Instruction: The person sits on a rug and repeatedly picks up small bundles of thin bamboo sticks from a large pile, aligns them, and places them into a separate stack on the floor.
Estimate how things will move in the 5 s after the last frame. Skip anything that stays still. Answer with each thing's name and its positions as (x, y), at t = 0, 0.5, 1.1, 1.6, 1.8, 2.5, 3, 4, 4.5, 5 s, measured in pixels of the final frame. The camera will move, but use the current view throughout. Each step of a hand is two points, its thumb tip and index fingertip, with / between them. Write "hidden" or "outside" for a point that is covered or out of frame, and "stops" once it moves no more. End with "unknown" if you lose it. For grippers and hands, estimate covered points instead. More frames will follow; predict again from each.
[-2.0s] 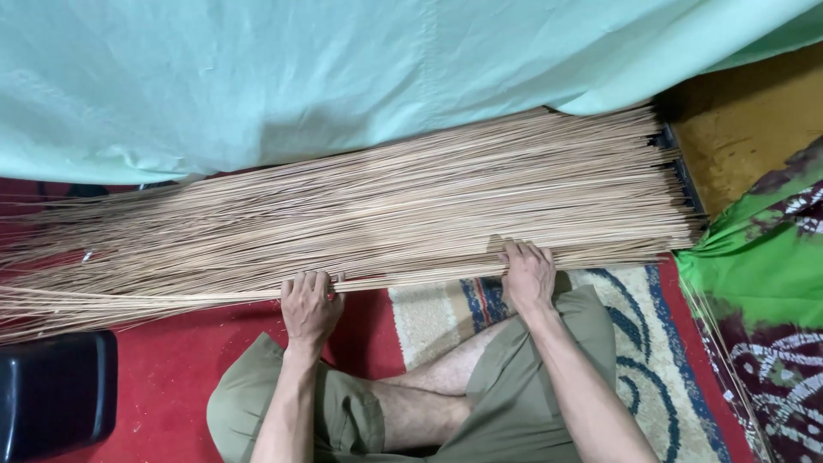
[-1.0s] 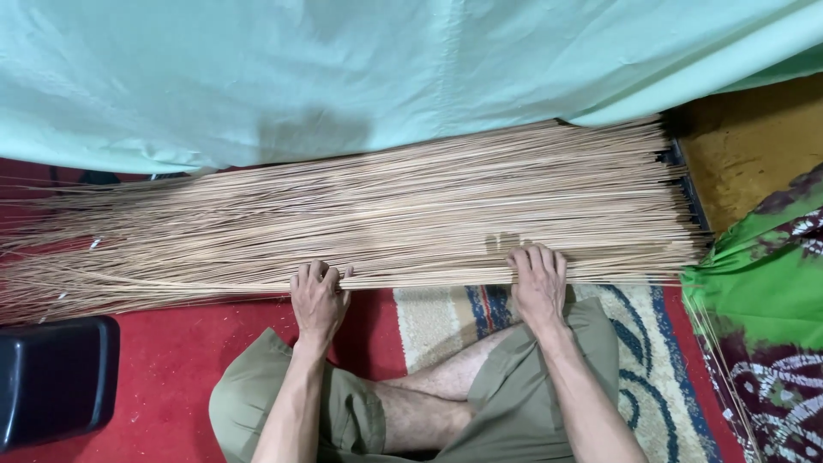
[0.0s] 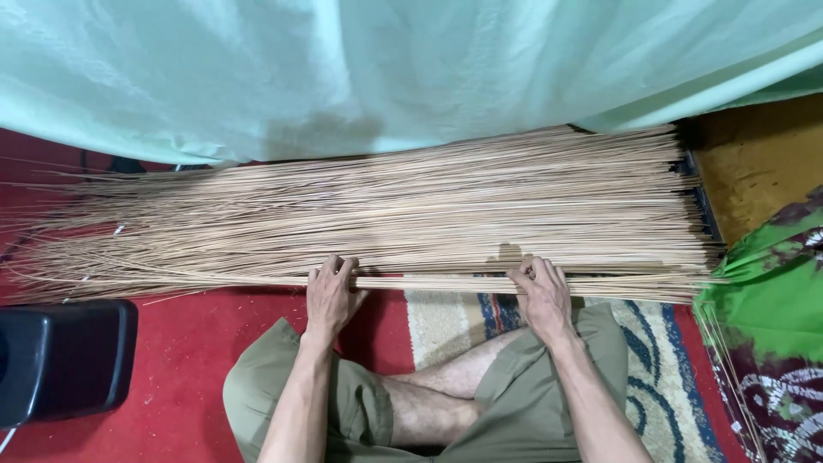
left hand: (361, 293)/(354, 266) (354, 287)/(350, 284) (356, 290)/(344, 285) (362, 284)/(353, 266) (370, 289)/(353, 280) (353, 269)/(351, 274) (368, 284)/(356, 259) (357, 268)/(352, 270) (368, 281)/(360, 272) (368, 289)/(364, 266)
right hand: (522, 286)/(509, 277) (527, 285)/(513, 273) (524, 266)/(522, 265) (519, 268)/(520, 264) (532, 278)/(524, 266) (527, 278)/(518, 266) (527, 288)/(517, 269) (517, 268)/(514, 265) (522, 270)/(518, 269) (532, 297)/(523, 273)

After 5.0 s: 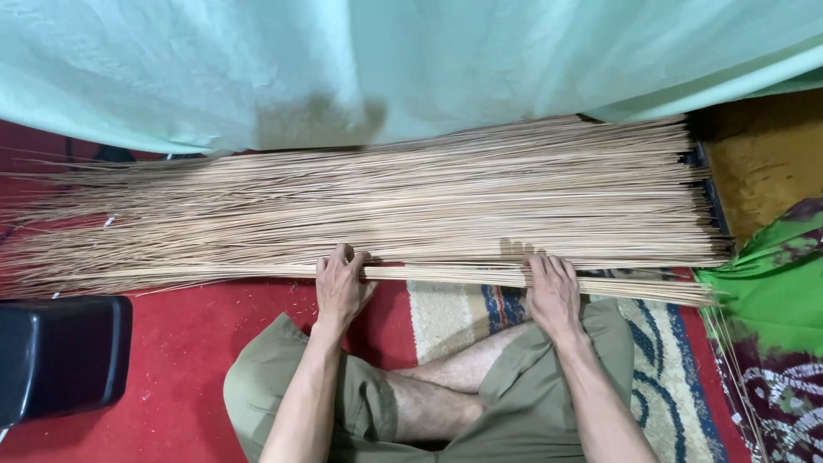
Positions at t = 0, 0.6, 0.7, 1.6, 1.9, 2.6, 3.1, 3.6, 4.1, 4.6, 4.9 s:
small bundle of thin bamboo sticks: (391, 273) (407, 271) (408, 271) (397, 280) (398, 286) (411, 320) (384, 264) (390, 300) (391, 268) (403, 270) (410, 271)
left hand: (371, 280)/(367, 258) (373, 281)/(372, 267) (372, 282)/(371, 267) (377, 269)/(370, 270) (371, 261)/(369, 270) (391, 282)/(377, 302) (339, 270)/(327, 269) (354, 273)/(328, 304) (359, 278)/(354, 272) (384, 275)/(380, 267) (399, 280)/(390, 254)
right hand: (536, 289)/(527, 265) (537, 265)/(540, 268) (535, 264)/(540, 268) (529, 268)/(530, 265) (539, 272)/(529, 257) (557, 251)/(559, 250) (528, 254)/(536, 259) (553, 243)/(557, 248) (532, 271)/(531, 265) (534, 277)/(522, 262) (543, 284)/(529, 263)

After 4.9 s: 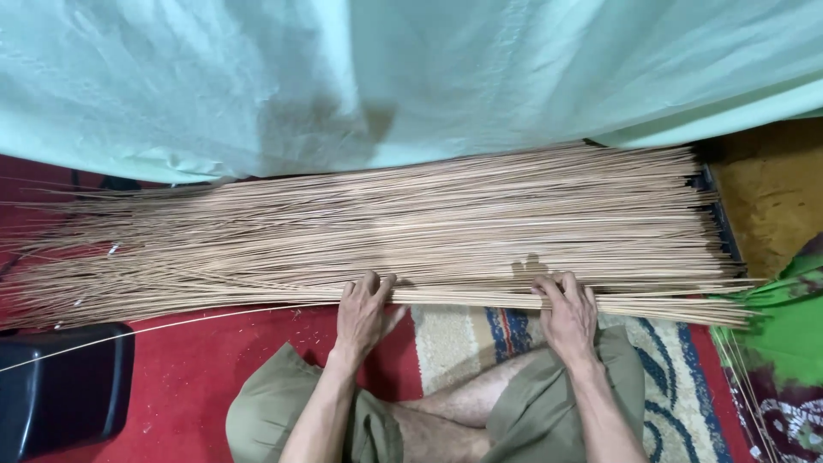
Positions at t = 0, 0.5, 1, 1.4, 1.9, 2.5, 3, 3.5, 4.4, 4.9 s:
small bundle of thin bamboo sticks: (414, 296) (409, 298) (417, 312) (406, 287) (409, 287) (410, 293) (411, 293) (411, 287) (411, 296) (417, 298)
left hand: (402, 305)/(393, 278) (378, 301)/(378, 298) (396, 284)/(390, 295) (376, 289)/(374, 287) (389, 299)/(384, 287) (382, 303)/(381, 293) (378, 299)/(372, 296) (381, 291)/(377, 275) (389, 304)/(376, 296) (390, 304)/(388, 280)
right hand: (550, 309)/(536, 288) (542, 316)/(532, 292) (539, 280)/(545, 280) (522, 282)/(520, 279) (527, 284)/(521, 278) (529, 296)/(525, 286) (529, 291)/(527, 277) (529, 287)/(527, 273) (533, 300)/(523, 283) (540, 313)/(524, 293)

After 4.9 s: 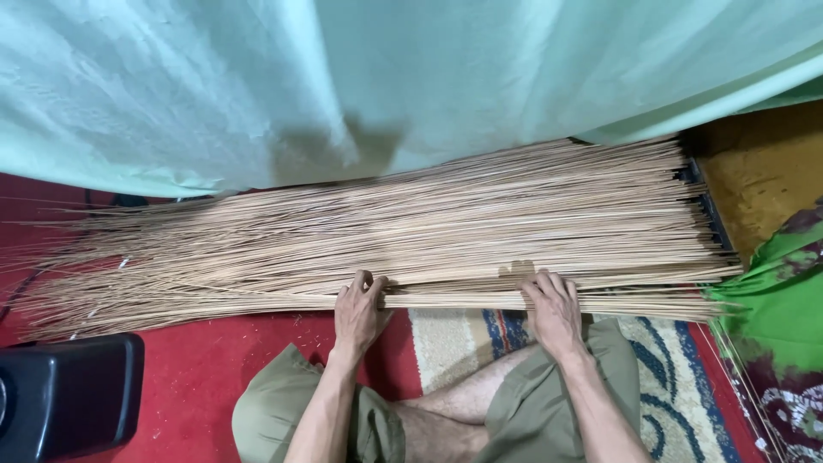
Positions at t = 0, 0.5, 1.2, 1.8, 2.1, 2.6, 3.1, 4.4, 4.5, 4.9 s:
small bundle of thin bamboo sticks: (414, 300) (412, 311) (387, 308) (366, 283) (373, 287) (379, 282) (392, 296) stops
left hand: (388, 307)/(385, 283) (387, 324)/(380, 306) (390, 301)/(393, 304) (352, 289)/(350, 286) (354, 291)/(352, 289) (365, 290)/(356, 282) (363, 301)/(358, 294) (351, 303)/(345, 295) (351, 304)/(345, 296) (362, 309)/(352, 295)
right hand: (536, 309)/(518, 290) (531, 313)/(517, 295) (530, 273)/(539, 281) (539, 279)/(529, 271) (531, 273)/(521, 264) (524, 272)/(523, 270) (545, 307)/(523, 289) (524, 280)/(518, 282) (522, 280)/(518, 284) (522, 290)/(518, 281)

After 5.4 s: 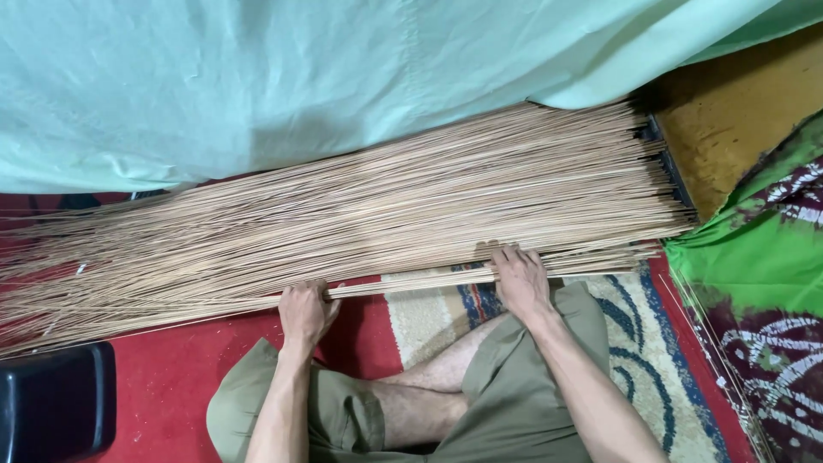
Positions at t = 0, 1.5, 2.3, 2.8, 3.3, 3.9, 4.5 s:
left hand: (336, 303)/(326, 298) (334, 291)/(325, 291) (344, 304)/(332, 281) (344, 301)/(330, 297) (346, 300)/(332, 294) (351, 310)/(341, 294) (320, 301)/(320, 292)

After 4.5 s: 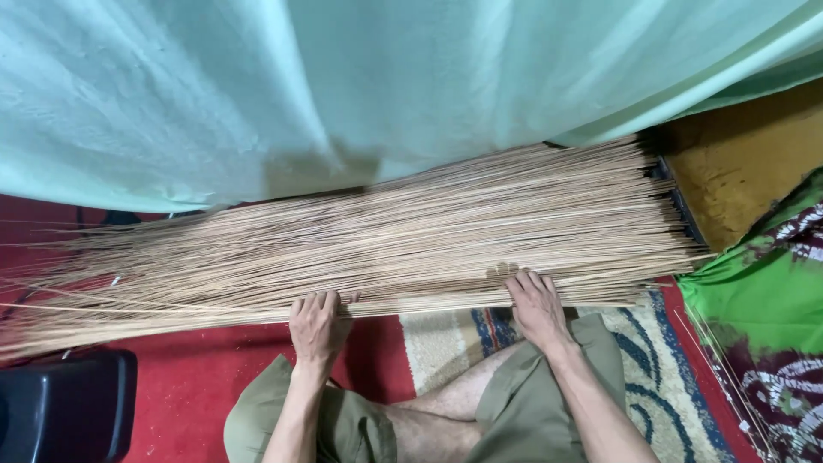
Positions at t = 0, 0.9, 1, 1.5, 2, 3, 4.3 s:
small bundle of thin bamboo sticks: (381, 306) (386, 315) (386, 315) (390, 331) (428, 413) outside outside
left hand: (337, 314)/(337, 305) (368, 332)/(363, 309) (365, 332)/(357, 318) (331, 313)/(316, 327) (375, 395)/(357, 404) unknown
right hand: (519, 307)/(508, 285) (517, 301)/(504, 292) (518, 312)/(507, 292) (541, 326)/(527, 300) (579, 430)/(575, 419) (571, 428)/(595, 432) (500, 403)/(500, 379)

